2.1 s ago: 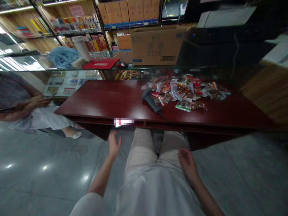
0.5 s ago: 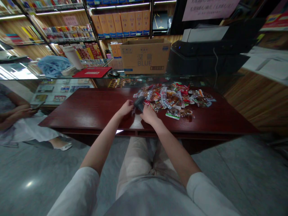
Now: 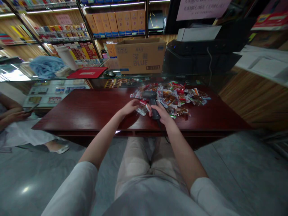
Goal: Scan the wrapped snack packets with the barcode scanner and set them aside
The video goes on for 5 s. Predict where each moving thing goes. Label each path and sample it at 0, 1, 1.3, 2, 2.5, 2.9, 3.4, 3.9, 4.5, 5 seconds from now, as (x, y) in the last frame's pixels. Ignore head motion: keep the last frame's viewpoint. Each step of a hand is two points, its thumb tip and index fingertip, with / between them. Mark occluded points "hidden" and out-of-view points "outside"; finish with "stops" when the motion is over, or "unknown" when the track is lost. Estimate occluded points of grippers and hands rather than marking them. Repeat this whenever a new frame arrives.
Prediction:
green-edged snack packet: (142, 110) (142, 110) (142, 110) (142, 110) (142, 110) (142, 110) (142, 110) (141, 111) (140, 111) (136, 102)
left hand: (139, 107)/(141, 102) (137, 105)/(139, 102) (135, 103)/(138, 101) (135, 104)/(138, 101) (135, 104)/(138, 101) (135, 104)/(138, 102) (141, 109)/(141, 104) (140, 111)/(142, 105) (139, 108)/(138, 102) (131, 99)/(129, 97)

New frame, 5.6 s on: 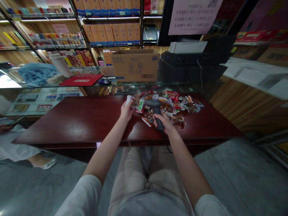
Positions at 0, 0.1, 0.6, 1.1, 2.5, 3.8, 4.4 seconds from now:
black handheld barcode scanner: (156, 110) (160, 109) (161, 111) (161, 112) (163, 100) (166, 100) (170, 95)
green-edged snack packet: (136, 104) (137, 103) (143, 100) (143, 104) (118, 109) stops
clear packet of brown snack: hidden hidden hidden hidden (135, 100) (140, 96) (136, 95)
left hand: (132, 100)/(131, 99) (134, 98)/(134, 97) (141, 96)/(144, 95) (140, 98)/(144, 97) (117, 105)/(114, 102) (138, 98)/(136, 98) (133, 94)/(136, 94)
right hand: (155, 115)/(155, 114) (158, 113)/(157, 112) (159, 114)/(159, 114) (159, 116)/(157, 115) (160, 102)/(162, 105) (164, 100)/(164, 101) (168, 95)/(165, 96)

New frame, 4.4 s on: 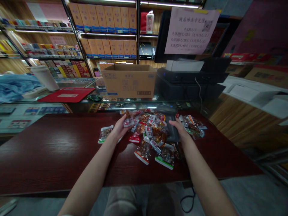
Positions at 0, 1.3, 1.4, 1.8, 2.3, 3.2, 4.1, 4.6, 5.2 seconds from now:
black handheld barcode scanner: (171, 121) (167, 118) (168, 117) (168, 118) (166, 118) (170, 121) stops
clear packet of brown snack: (129, 119) (151, 120) (152, 121) (153, 121) (150, 120) (143, 120) (131, 116) (134, 115) (134, 111)
left hand: (126, 115)/(130, 114) (147, 126)/(152, 120) (148, 127)/(151, 118) (148, 123)/(146, 113) (153, 127)/(148, 113) (149, 130)/(137, 108) (122, 114)/(131, 117) (126, 114)/(137, 120) (133, 115)/(133, 109)
right hand: (169, 121)/(164, 120) (158, 122)/(162, 118) (158, 122)/(162, 118) (159, 123)/(162, 118) (158, 124)/(160, 117) (164, 120)/(166, 121) stops

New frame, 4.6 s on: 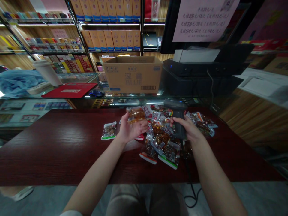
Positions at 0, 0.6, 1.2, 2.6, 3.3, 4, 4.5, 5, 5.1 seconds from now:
black handheld barcode scanner: (179, 118) (180, 117) (170, 122) (178, 118) (176, 119) (176, 118) (173, 119) (170, 121) (170, 122)
clear packet of brown snack: (138, 113) (137, 108) (137, 113) (110, 120) (98, 123) stops
clear packet of brown snack: hidden hidden hidden (134, 121) (134, 121) (139, 119) (143, 117) (140, 117) (140, 117)
left hand: (129, 111)/(141, 117) (137, 112)/(137, 106) (134, 111)/(136, 110) (106, 116)/(103, 113) (119, 126)/(116, 118) unknown
right hand: (172, 118)/(173, 119) (173, 119)/(175, 120) (164, 128)/(168, 127) (172, 119)/(173, 120) (171, 119)/(172, 119) (171, 120)/(172, 119) (169, 124)/(171, 125) (166, 126)/(165, 125) (166, 126)/(165, 125)

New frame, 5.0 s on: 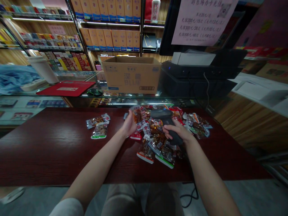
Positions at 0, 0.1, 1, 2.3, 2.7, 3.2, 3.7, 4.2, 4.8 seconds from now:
black handheld barcode scanner: (167, 122) (167, 122) (169, 121) (173, 119) (172, 119) (171, 119) (168, 121) (168, 121) (179, 121)
clear packet of brown snack: (138, 117) (138, 117) (129, 118) (105, 117) stops
clear packet of orange-brown snack: (123, 120) (123, 120) (123, 120) (123, 120) (123, 120) (135, 112) (134, 112) (135, 112) (119, 118)
left hand: (131, 109)/(142, 108) (131, 109)/(143, 109) (130, 109)/(136, 113) (120, 116)/(121, 112) (132, 122)/(131, 117) (135, 113)/(136, 110) (135, 112)/(134, 109) (136, 112)/(135, 111) (120, 113)/(117, 113)
right hand: (163, 126)/(163, 125) (163, 126)/(162, 126) (164, 125)/(166, 124) (167, 120)/(169, 120) (167, 119)/(168, 119) (166, 120)/(168, 121) (164, 125)/(165, 125) (164, 125)/(167, 128) (174, 124)/(175, 123)

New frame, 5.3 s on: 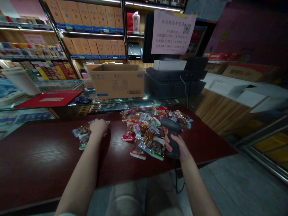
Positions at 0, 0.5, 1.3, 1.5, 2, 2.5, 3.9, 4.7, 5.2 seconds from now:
clear packet of amber snack: (136, 128) (140, 127) (138, 117) (140, 118) (141, 120) (143, 123) (112, 126) stops
red-edged snack packet: (129, 134) (129, 134) (129, 134) (129, 134) (129, 134) (129, 134) (129, 134) (137, 122) (142, 122)
left hand: (106, 123)/(102, 124) (142, 130)/(141, 123) (139, 122)/(137, 115) (141, 124)/(141, 118) (140, 123)/(139, 121) (142, 123)/(140, 124) (117, 125)/(116, 122) (131, 125)/(134, 118) (136, 124)/(141, 119)

